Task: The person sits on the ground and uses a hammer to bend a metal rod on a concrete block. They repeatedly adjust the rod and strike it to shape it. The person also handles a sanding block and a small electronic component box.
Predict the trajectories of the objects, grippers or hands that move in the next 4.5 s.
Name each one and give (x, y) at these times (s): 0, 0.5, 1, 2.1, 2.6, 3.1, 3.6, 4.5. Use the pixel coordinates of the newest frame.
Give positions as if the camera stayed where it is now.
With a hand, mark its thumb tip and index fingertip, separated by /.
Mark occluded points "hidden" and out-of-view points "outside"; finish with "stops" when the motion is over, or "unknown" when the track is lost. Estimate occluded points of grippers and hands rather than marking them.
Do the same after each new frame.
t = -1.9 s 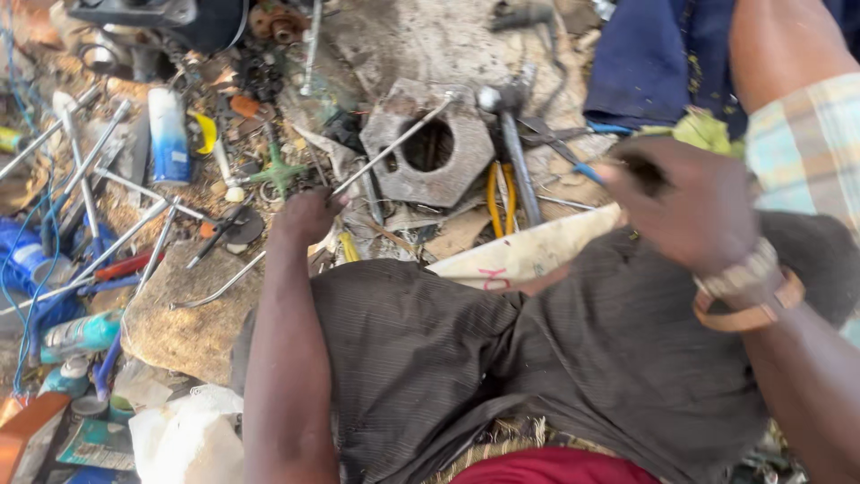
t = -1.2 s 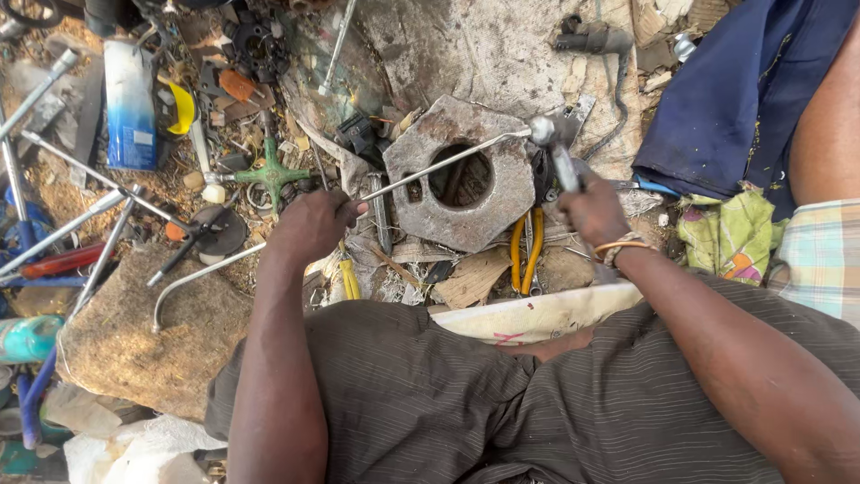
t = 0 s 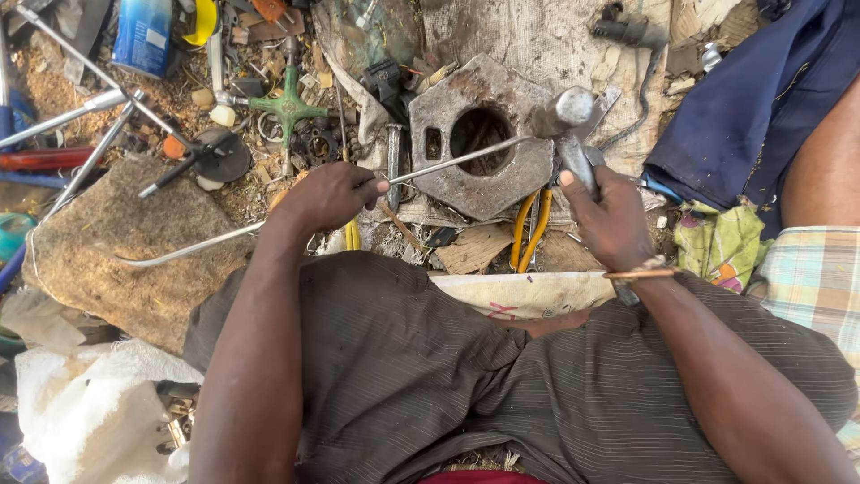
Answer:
long bent metal rod: (329, 203) (333, 210) (342, 204) (354, 220) (338, 221) (346, 217) (345, 218) (354, 200)
steel-handled hammer: (578, 159) (582, 160) (578, 170) (619, 143) (611, 169) (673, 115) (672, 140) (615, 148)
left hand: (385, 179)/(365, 201) (393, 188)/(380, 190) (393, 185)/(383, 191) (398, 202)/(375, 214) (394, 198)/(370, 210) (395, 200)/(376, 204) (395, 201)/(379, 205) (410, 188)/(387, 198)
right hand: (568, 173)/(575, 196) (569, 175)/(581, 202) (579, 184)/(608, 176) (595, 170)/(626, 150) (593, 185)/(612, 165) (633, 164)/(664, 151) (636, 168)/(657, 142) (615, 150)/(635, 135)

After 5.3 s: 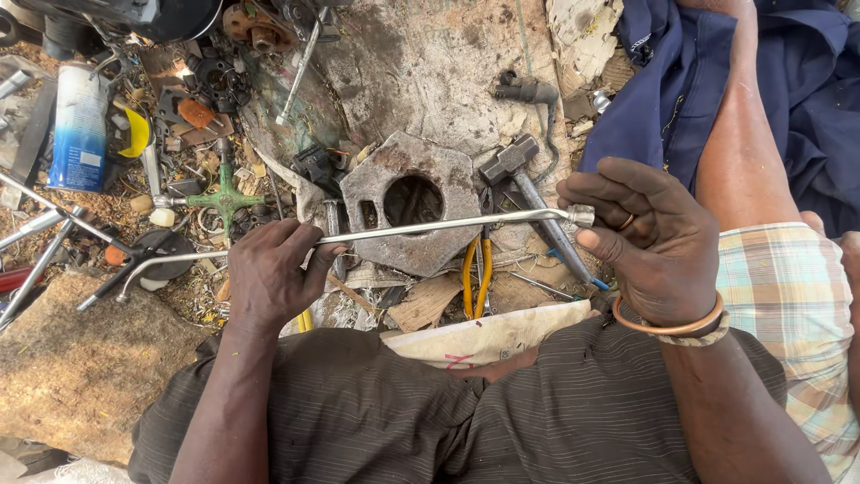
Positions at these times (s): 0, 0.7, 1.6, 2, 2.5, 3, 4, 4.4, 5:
long bent metal rod: (347, 238) (348, 229) (161, 214) (290, 233) (288, 213) (263, 206) (255, 197) (261, 201) (256, 196)
steel-handled hammer: (533, 199) (533, 199) (533, 199) (533, 199) (527, 194) (535, 193) (618, 177) (582, 187) (672, 256)
left hand: (343, 242)/(315, 244) (337, 234)/(317, 227) (38, 217)/(125, 200) (330, 215)/(306, 208) (338, 204)/(325, 214) (331, 202)/(319, 209) (336, 193)/(316, 202) stops
right hand: (586, 237)/(605, 166) (593, 228)/(609, 166) (474, 286)/(457, 246) (485, 221)/(480, 207) (529, 218)/(550, 193) (538, 205)/(549, 213) (583, 221)/(582, 230) (573, 215)/(590, 221) (573, 220)/(577, 241)

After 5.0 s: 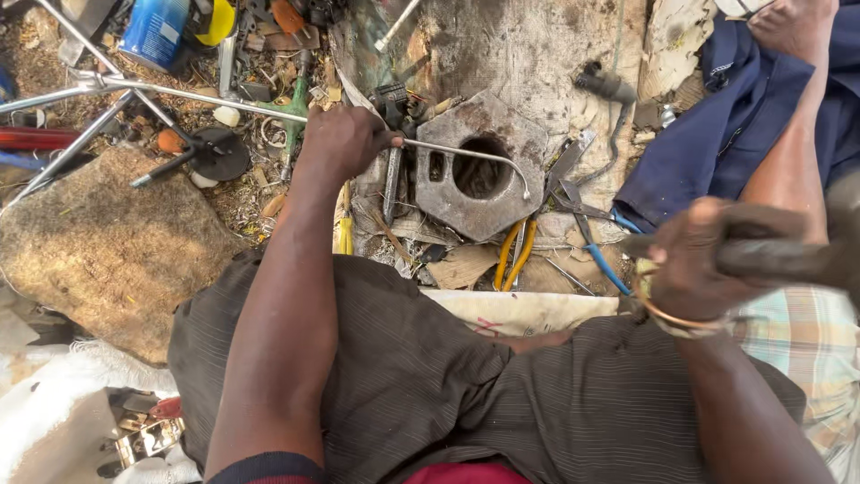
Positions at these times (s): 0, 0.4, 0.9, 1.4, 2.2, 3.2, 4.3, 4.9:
long bent metal rod: (316, 121) (318, 120) (316, 120) (316, 120) (293, 129) (363, 93) (369, 94) (360, 96)
steel-handled hammer: (766, 255) (784, 234) (772, 268) (685, 255) (609, 198) (705, 204) (588, 206) (746, 176)
left hand: (399, 142)/(371, 141) (397, 136)/(371, 140) (395, 142)/(367, 145) (398, 142)/(371, 143) (394, 150)/(352, 155) (448, 143)/(425, 143) (455, 139)/(433, 135) (436, 135)/(411, 134)
right hand: (643, 214)/(638, 235) (639, 204)/(652, 197) (661, 222)/(680, 217) (603, 230)/(621, 210) (585, 222)/(605, 218) (620, 203)/(636, 210) (581, 211)/(598, 197) (659, 192)/(678, 205)

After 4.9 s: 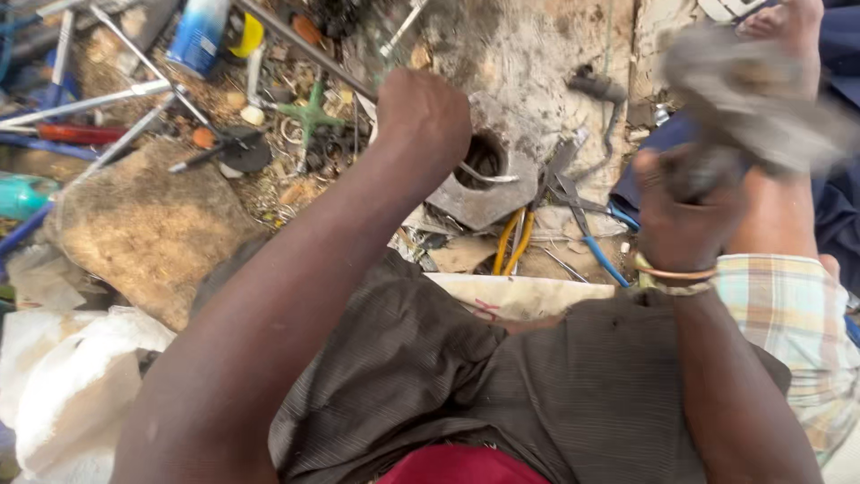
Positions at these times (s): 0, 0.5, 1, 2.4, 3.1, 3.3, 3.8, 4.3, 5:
long bent metal rod: (365, 91) (354, 144) (378, 175) (472, 178) (456, 131) (461, 129) (487, 133) (493, 133) (508, 112)
steel-handled hammer: (712, 148) (601, 157) (573, 182) (571, 193) (559, 184) (562, 183) (762, 84) (590, 105) (603, 157)
left hand: (433, 125)/(411, 125) (418, 151)/(391, 157) (418, 179)/(400, 176) (419, 184)/(394, 185) (381, 160)/(369, 159) (376, 163)/(365, 166) (386, 179)/(376, 181) (398, 174)/(388, 179) (398, 169)/(382, 180)
right hand: (641, 172)/(660, 184) (570, 188)/(596, 194) (583, 181)/(599, 163) (656, 177)/(658, 174) (546, 205)/(569, 179) (558, 196)/(574, 184) (699, 130)/(694, 143) (574, 150)/(584, 154) (587, 175)/(579, 193)

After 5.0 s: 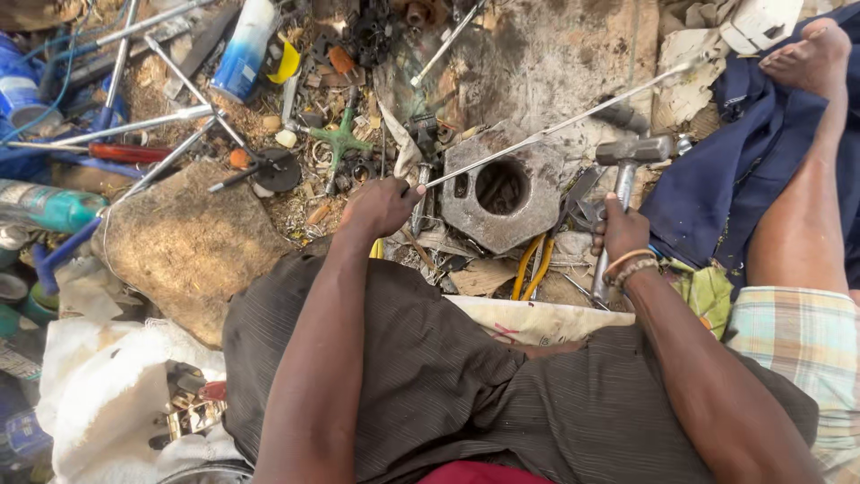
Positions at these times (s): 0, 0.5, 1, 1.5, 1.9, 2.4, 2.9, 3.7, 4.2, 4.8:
long bent metal rod: (531, 140) (650, 188) (623, 228) (569, 229) (586, 116) (612, 137) (666, 227) (451, 212) hidden hidden
steel-handled hammer: (623, 186) (623, 205) stops
left hand: (421, 192)/(405, 200) (500, 237)/(479, 232) (590, 239)/(578, 225) (598, 236)/(583, 231) (542, 156)/(534, 172) (607, 253)/(601, 204) (705, 263)/(672, 224) (463, 240)/(473, 219) unknown
right hand: (607, 202)/(598, 219) (833, 150)/(799, 142) (855, 223)/(807, 242) (575, 317)/(581, 313) (684, 310)/(700, 285) (738, 267)/(675, 248) (670, 198)/(695, 139) (527, 303)/(542, 223) (539, 254)/(534, 222) (544, 313)/(537, 281)

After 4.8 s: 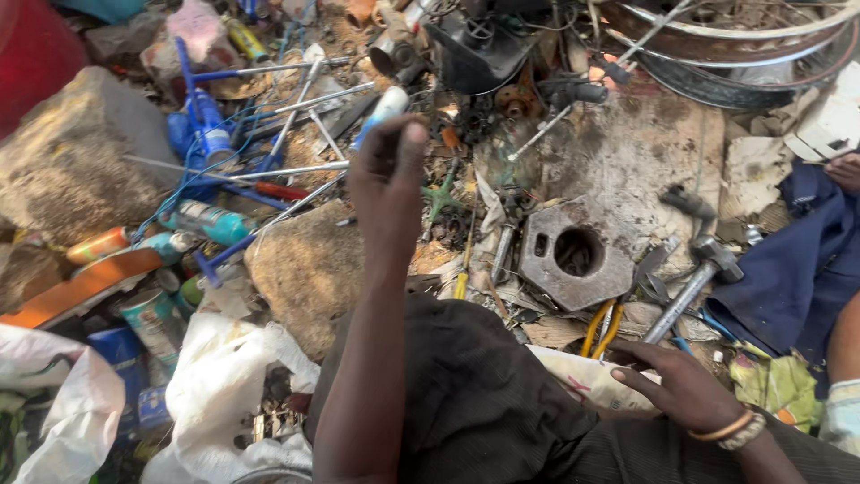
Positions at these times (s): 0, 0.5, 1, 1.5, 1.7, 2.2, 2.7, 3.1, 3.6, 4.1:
small black electronics box: outside outside outside (556, 59) (605, 202) (573, 262) (596, 278) (618, 301) (597, 268) (565, 259)
left hand: (420, 147)/(422, 142) (396, 122)/(395, 119) (403, 123)/(401, 121) (430, 129)/(430, 129) (456, 132)/(454, 135) (579, 279)/(544, 226) (593, 304)/(577, 264) (596, 271)/(578, 251) (568, 260)/(561, 254) (539, 259)/(533, 246)
right hand: (617, 373)/(608, 343) (590, 382)/(584, 354) (541, 69)/(546, 42) (552, 111)/(555, 109) (600, 254)/(583, 247) (617, 326)/(613, 300) (604, 293)/(636, 254) (649, 301)/(623, 280) (653, 266)/(672, 245) (677, 335)/(693, 316)

